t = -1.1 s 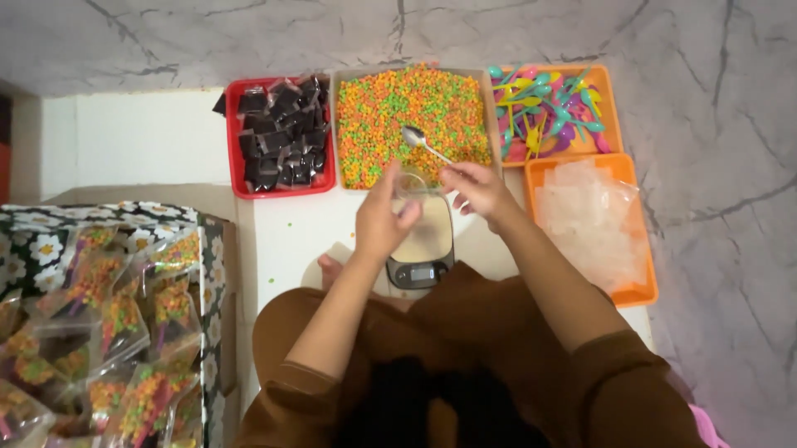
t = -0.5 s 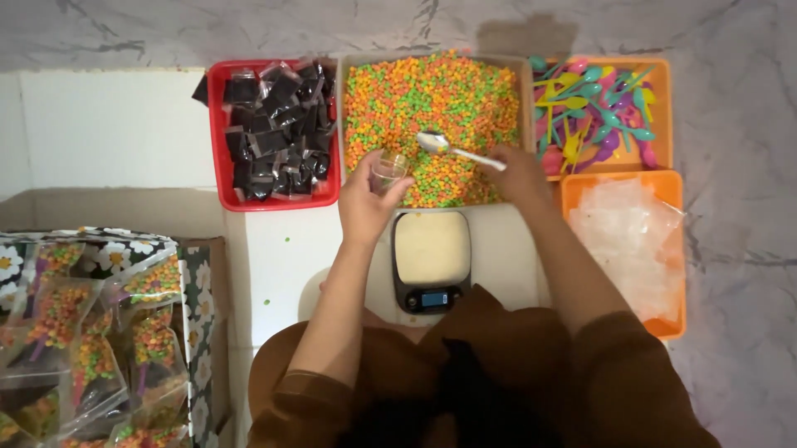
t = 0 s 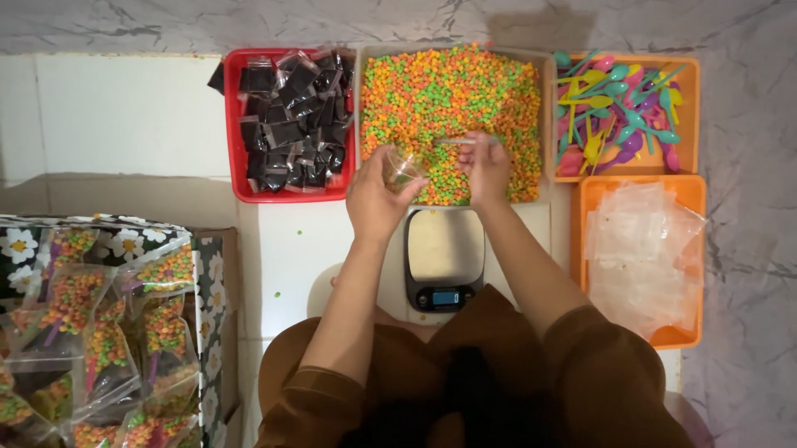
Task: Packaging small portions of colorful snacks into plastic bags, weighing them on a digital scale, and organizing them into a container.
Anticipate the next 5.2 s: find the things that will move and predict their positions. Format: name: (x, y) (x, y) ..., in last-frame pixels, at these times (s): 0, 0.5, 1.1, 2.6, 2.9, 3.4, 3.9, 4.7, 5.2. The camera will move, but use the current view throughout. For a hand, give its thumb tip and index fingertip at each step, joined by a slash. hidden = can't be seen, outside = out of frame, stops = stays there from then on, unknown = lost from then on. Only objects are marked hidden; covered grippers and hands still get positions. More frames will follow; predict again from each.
metal spoon: (453, 142) (475, 138) (479, 153) (470, 145) (463, 142) (485, 135) (489, 141) (465, 147) (507, 224)
small clear plastic bag: (403, 169) (407, 171) (393, 166) (400, 165) (407, 164) (392, 164) (404, 165) (402, 187) (483, 321)
left hand: (430, 187)/(390, 147) (429, 189)/(390, 149) (430, 174)/(377, 138) (431, 180)/(383, 141) (436, 183)/(389, 139) (435, 169)/(379, 131) (436, 177)/(390, 136) (402, 182)/(401, 117) (452, 368)/(504, 252)
right hand: (483, 135)/(469, 135) (523, 121)/(502, 128) (513, 148)/(498, 149) (511, 142)/(494, 141) (510, 127)/(489, 133) (530, 135)/(513, 135) (531, 138)/(514, 138) (497, 171)/(536, 163) (540, 288)/(527, 278)

